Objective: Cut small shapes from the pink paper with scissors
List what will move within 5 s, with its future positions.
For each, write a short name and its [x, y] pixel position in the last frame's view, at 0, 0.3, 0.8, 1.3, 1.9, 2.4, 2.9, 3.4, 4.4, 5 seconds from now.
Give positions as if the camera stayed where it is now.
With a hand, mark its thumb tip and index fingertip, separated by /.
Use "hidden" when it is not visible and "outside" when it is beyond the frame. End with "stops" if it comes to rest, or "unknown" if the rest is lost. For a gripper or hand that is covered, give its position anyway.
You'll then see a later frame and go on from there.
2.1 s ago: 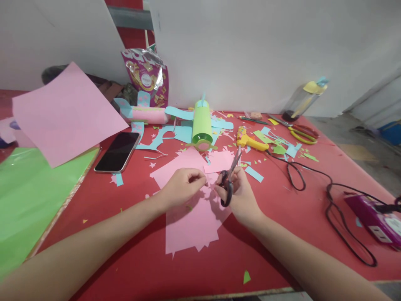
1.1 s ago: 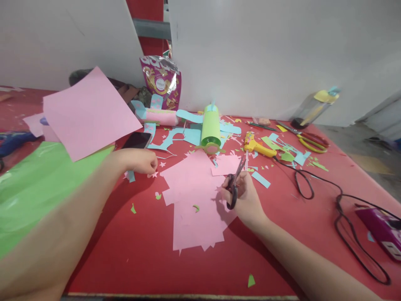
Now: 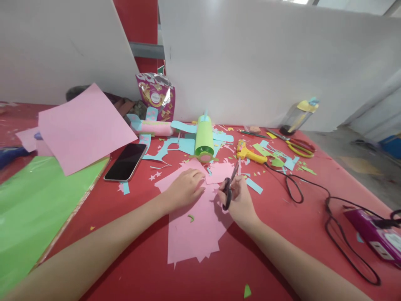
black-handled scissors: [229, 186] [229, 187] [228, 187] [230, 187] [223, 188] [220, 188] [219, 189] [226, 187] [229, 188] [232, 184]
left hand: [204, 185]/[204, 181] [210, 182]/[209, 178] [208, 180]/[208, 181] [214, 185]/[212, 189] [215, 193]/[213, 183] [216, 194]/[213, 182] [215, 194]/[212, 182] [213, 186]/[204, 175] [216, 191]/[209, 177] [217, 188]/[217, 189]

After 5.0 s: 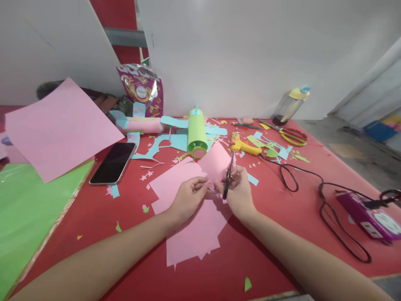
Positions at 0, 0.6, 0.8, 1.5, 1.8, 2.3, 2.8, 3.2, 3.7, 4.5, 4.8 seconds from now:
black-handled scissors: [228, 177] [227, 177] [227, 178] [218, 189] [212, 192] [211, 192] [211, 192] [210, 191] [209, 191] [206, 194] [205, 195]
pink paper rectangle: [215, 163] [213, 163] [214, 162] [194, 141] [203, 138] [204, 154] [204, 154] [204, 155] [206, 155] [214, 165] [213, 167]
left hand: [212, 183]/[213, 184] [213, 184]/[211, 186] [214, 182]/[211, 185] [192, 157]/[190, 157] [195, 160]/[191, 155] [200, 168]/[198, 163] [201, 170]/[198, 163] [202, 171]/[198, 163] [200, 170]/[198, 161] [195, 180]/[200, 162] [193, 180]/[200, 164]
right hand: [216, 183]/[233, 176] [213, 184]/[230, 176] [212, 184]/[230, 176] [215, 195]/[220, 189] [210, 198]/[215, 194] [211, 195]/[214, 195] [210, 196]/[214, 195] [210, 194]/[214, 196] [206, 196]/[214, 195] [206, 200]/[211, 200] [205, 204]/[210, 201]

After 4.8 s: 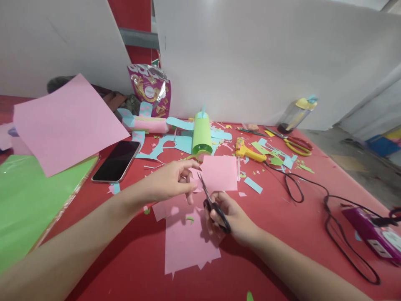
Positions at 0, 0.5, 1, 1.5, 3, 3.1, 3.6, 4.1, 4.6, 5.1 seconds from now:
black-handled scissors: [209, 201] [206, 209] [221, 193] [221, 196] [225, 190] [221, 194] [212, 202] stops
pink paper rectangle: [219, 173] [215, 187] [222, 182] stops
small pink paper cutout: hidden hidden [194, 202] [206, 210] [207, 185] [203, 176] [201, 175] [201, 180] stops
left hand: [197, 185]/[205, 169] [190, 189]/[199, 183] [197, 198]/[209, 182] [210, 210]/[217, 186] [209, 185]/[201, 198] [206, 178]/[197, 191] [198, 179]/[192, 189] [200, 183]/[190, 194] [200, 183]/[189, 195] [200, 184]/[187, 196]
right hand: [209, 212]/[213, 207] [202, 217]/[214, 213] [215, 203]/[223, 196] [208, 211]/[222, 198] [213, 200]/[228, 192] [212, 203]/[224, 193] [220, 213]/[213, 200] [220, 215]/[212, 202] stops

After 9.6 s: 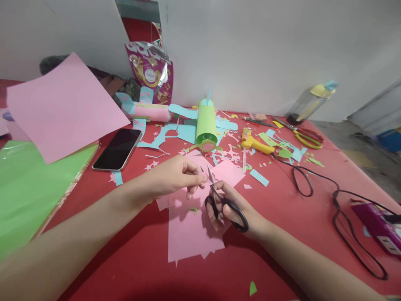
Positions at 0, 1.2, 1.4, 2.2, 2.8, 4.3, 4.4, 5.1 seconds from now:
black-handled scissors: [216, 195] [221, 192] [220, 191] [220, 192] [219, 193] [229, 181] [234, 181] [233, 183]
small pink paper cutout: [207, 176] [214, 177] [214, 177] [213, 178] [213, 177] [216, 185] [217, 189] [217, 196]
left hand: [210, 181]/[193, 195] [217, 177]/[208, 192] [218, 177]/[208, 191] [216, 177]/[206, 194] [216, 177]/[207, 195] [215, 183]/[205, 196] [217, 188]/[206, 199] [215, 197]/[209, 205]
right hand: [226, 207]/[216, 197] [235, 200]/[218, 196] [233, 199]/[217, 195] [228, 201]/[219, 194] [226, 203]/[219, 194] [229, 190]/[227, 182] [226, 190]/[232, 179] [218, 197]/[230, 180]

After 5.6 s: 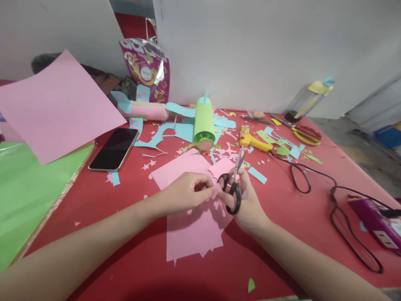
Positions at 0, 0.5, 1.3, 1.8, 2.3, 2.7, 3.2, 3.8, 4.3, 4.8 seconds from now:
black-handled scissors: [233, 181] [227, 181] [213, 190] stops
small pink paper cutout: [217, 190] [209, 174] [196, 155] [204, 169] stops
left hand: [213, 190]/[209, 200] [209, 175]/[200, 187] [196, 157]/[188, 170] [203, 173]/[197, 181] [202, 174]/[195, 182] [204, 172]/[198, 182] [205, 172]/[199, 181] [206, 171]/[199, 180] [206, 171]/[198, 181] [205, 171]/[197, 183]
right hand: [218, 193]/[231, 177] [218, 190]/[225, 179] [222, 200]/[214, 191] [222, 203]/[213, 192] [224, 202]/[214, 194] [224, 203]/[214, 193] [225, 202]/[216, 192] [225, 200]/[215, 192] [225, 200]/[215, 193] [222, 200]/[215, 195]

